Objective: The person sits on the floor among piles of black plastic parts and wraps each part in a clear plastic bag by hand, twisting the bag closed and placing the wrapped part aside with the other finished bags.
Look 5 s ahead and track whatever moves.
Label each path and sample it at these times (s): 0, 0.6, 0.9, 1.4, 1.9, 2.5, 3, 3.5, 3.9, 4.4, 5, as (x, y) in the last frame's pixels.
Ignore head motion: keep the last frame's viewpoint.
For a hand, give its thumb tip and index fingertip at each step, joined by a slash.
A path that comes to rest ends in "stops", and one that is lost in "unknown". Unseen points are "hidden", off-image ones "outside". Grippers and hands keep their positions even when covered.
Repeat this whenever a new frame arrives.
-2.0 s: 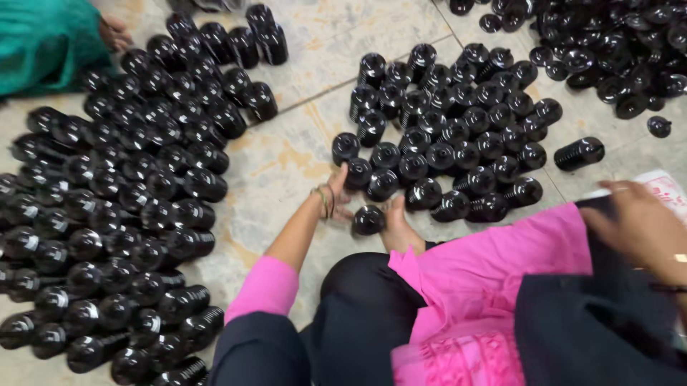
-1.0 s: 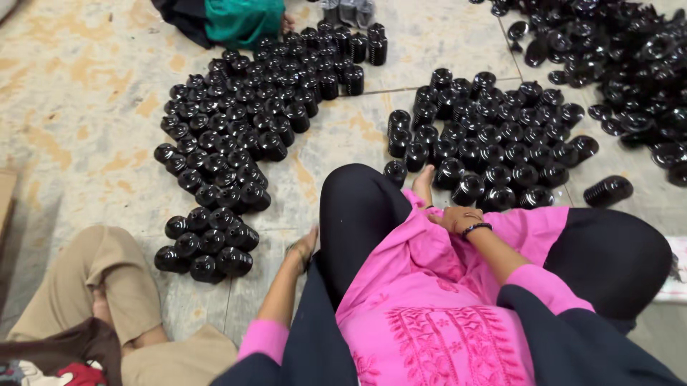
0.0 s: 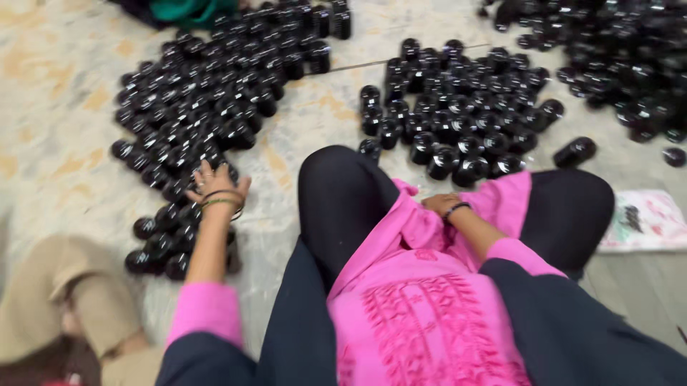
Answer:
stack of black plastic discs: (507, 166) (507, 166) (507, 166) (507, 166) (506, 165) (432, 180) (414, 180) stops
stack of black plastic discs: (574, 152) (574, 152) (574, 152) (574, 152) (574, 152) (574, 152) (574, 152) (574, 152) (574, 152) (514, 175) (511, 172)
printed packet of plastic bags: (642, 221) (642, 221) (642, 221) (642, 221) (642, 221) (642, 221) (642, 221) (642, 221) (642, 221) (642, 221) (591, 216)
left hand: (252, 177)/(224, 166) (407, 241)/(405, 220) (411, 250)/(402, 225) (429, 210)/(419, 187) (457, 209)/(429, 200) (413, 226)/(399, 225) (406, 225)/(386, 217) (383, 192)/(367, 187) (398, 222)/(389, 208) (402, 229)/(386, 223) (394, 222)/(379, 223)
right hand: (416, 214)/(423, 206) (414, 215)/(438, 211) (427, 233)/(429, 230) (512, 147)/(534, 147) (485, 162)/(494, 162) (416, 191)/(421, 181) (485, 178)/(487, 175) (541, 176)/(541, 179) (584, 168)/(610, 164) (503, 189)/(514, 167) (543, 246)/(547, 243)

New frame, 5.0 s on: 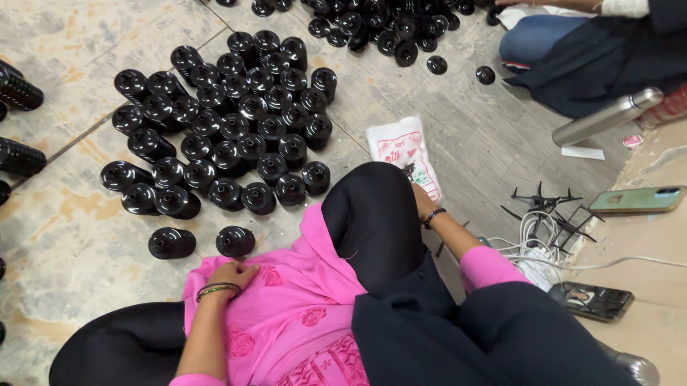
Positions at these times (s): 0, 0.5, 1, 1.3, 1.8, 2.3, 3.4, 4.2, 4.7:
printed packet of plastic bags: (405, 161) (398, 156) (400, 155) (397, 154) (397, 155) (409, 175) stops
bunch of clear plastic bags: hidden hidden hidden hidden hidden (413, 164) (247, 211) (257, 215) (252, 238)
left hand: (260, 266)/(248, 273) (232, 287)/(212, 279) (237, 289)/(216, 278) (243, 290)/(222, 280) (237, 288)/(219, 277) (241, 273)/(231, 265) (260, 211)/(249, 200) (217, 237)/(244, 229) (235, 227)/(237, 222)
right hand: (393, 197)/(395, 190) (398, 158)/(403, 150) (394, 149)/(397, 146) (390, 151)/(394, 148) (408, 157)/(411, 158) (424, 147)/(429, 149) (280, 209)/(280, 203) (278, 207)/(278, 208) (269, 226)/(268, 223)

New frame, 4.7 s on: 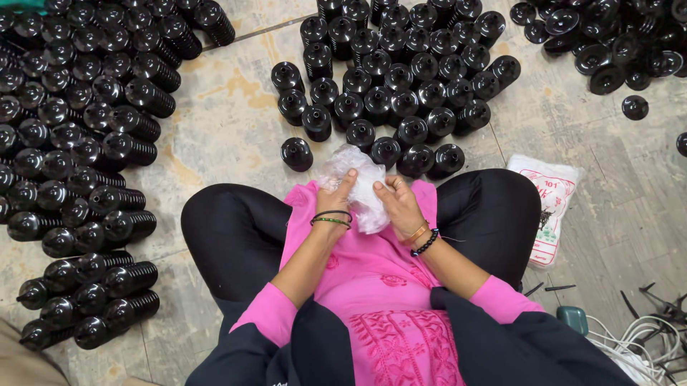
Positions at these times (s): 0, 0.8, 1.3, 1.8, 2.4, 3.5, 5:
stack of black plastic discs: (346, 179) (346, 179) (346, 179) (346, 179) (346, 179) (349, 178) (370, 214)
bunch of clear plastic bags: (360, 188) (351, 213) (351, 236) (297, 306) (265, 308) (321, 213) (340, 248)
clear plastic bag: hidden hidden (368, 191) (365, 275) (359, 269) (359, 196) (364, 216)
left hand: (353, 171)/(353, 167) (351, 176)/(351, 175) (361, 180)/(364, 190) (336, 264)/(332, 272) (324, 268)/(320, 276) (330, 159)/(333, 163) (367, 200)/(356, 202)
right hand: (380, 185)/(378, 182) (378, 172)/(380, 167) (384, 174)/(383, 177) (394, 266)/(392, 269) (405, 261)/(401, 264) (365, 176)/(362, 173) (367, 208)/(371, 197)

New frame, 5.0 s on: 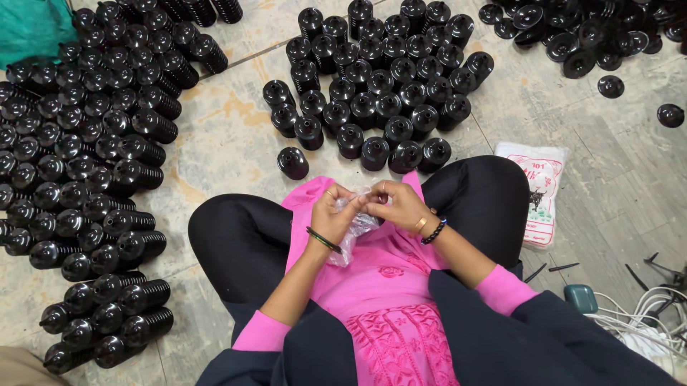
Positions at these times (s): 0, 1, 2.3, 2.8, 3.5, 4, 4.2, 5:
stack of black plastic discs: (365, 209) (368, 191) (358, 185) (357, 189) (359, 186) (364, 213) stops
bunch of clear plastic bags: (341, 247) (343, 243) (349, 243) (345, 245) (327, 236) (345, 230) (343, 233) (338, 246)
clear plastic bag: (362, 214) (364, 195) (359, 194) (357, 199) (357, 191) (363, 213) stops
left hand: (362, 198)/(352, 201) (357, 197)/(350, 197) (354, 194)/(348, 194) (351, 199)/(346, 198) (342, 189)/(343, 193) (361, 198)/(355, 200) (361, 204)/(353, 204) (354, 199)/(348, 201)
right hand: (363, 207)/(367, 196) (370, 203)/(367, 188) (369, 201)/(367, 185) (372, 195)/(370, 186) (374, 204)/(380, 202) (372, 206)/(367, 193) stops

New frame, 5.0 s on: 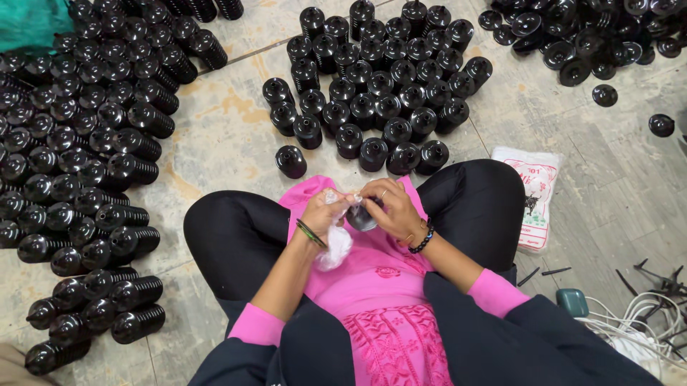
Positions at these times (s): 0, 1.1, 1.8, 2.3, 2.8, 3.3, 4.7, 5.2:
stack of black plastic discs: (363, 213) (156, 380) hidden hidden hidden hidden hidden hidden
stack of black plastic discs: (372, 153) (367, 157) (356, 164) (356, 164) (356, 164) (356, 164) (355, 176) (347, 211)
bunch of clear plastic bags: (334, 246) (255, 276) (341, 226) (326, 235) (327, 230) (336, 239) (338, 211) (323, 236)
clear plastic bag: (360, 210) (156, 379) hidden hidden hidden hidden hidden hidden
clear plastic bag: hidden hidden (355, 184) (375, 183) (371, 190) (370, 197) (355, 177) (349, 213)
left hand: (351, 199)/(345, 201) (247, 231)/(254, 224) (343, 178)/(338, 177) (328, 181)/(333, 185) (358, 188)/(359, 182) (356, 186)/(355, 186) (338, 174)/(336, 173) (333, 165)/(340, 166)
right hand: (365, 203)/(365, 197) (365, 170)/(362, 152) (362, 171)/(358, 168) (402, 144)/(399, 147) (382, 164)/(379, 163) (386, 178)/(382, 176) (373, 158)/(371, 169) (367, 166)/(366, 171)

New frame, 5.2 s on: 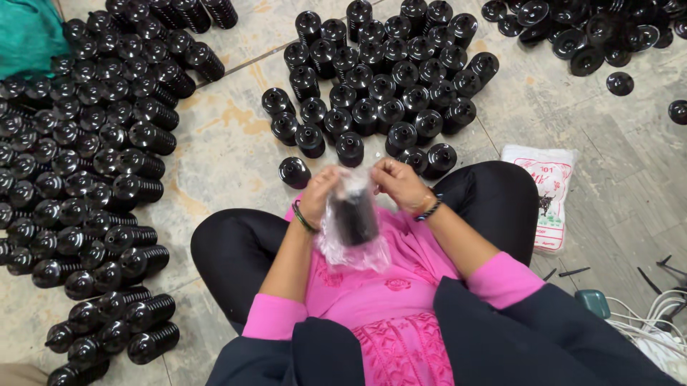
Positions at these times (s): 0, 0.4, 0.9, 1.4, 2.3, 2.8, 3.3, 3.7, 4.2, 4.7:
stack of black plastic discs: (354, 218) (363, 182) (382, 212) (367, 206) (374, 208) (365, 200) (360, 197) (361, 202) (365, 210) (371, 220)
bunch of clear plastic bags: (331, 244) (316, 253) (335, 269) (342, 257) (364, 259) (367, 245) (372, 247) (369, 254) (341, 259) (346, 256)
clear plastic bag: (356, 220) (364, 188) (378, 216) (367, 209) (372, 210) (365, 203) (360, 200) (361, 204) (364, 211) (370, 219)
left hand: (338, 172)/(345, 173) (339, 198)/(331, 202) (375, 221)/(364, 221) (365, 212)/(355, 215) (366, 204)/(358, 206) (359, 201)/(354, 207) (361, 199)/(355, 204) (360, 199)/(353, 204) (359, 200)/(355, 203) (364, 208)/(358, 209)
right hand: (372, 171)/(372, 176) (399, 203)/(399, 198) (376, 207)/(377, 204) (371, 217)/(371, 212) (376, 212)/(376, 202) (371, 211)/(374, 205) (369, 209)/(371, 203) (374, 208)/(375, 204) (371, 218)/(371, 211) (374, 212)/(369, 203)

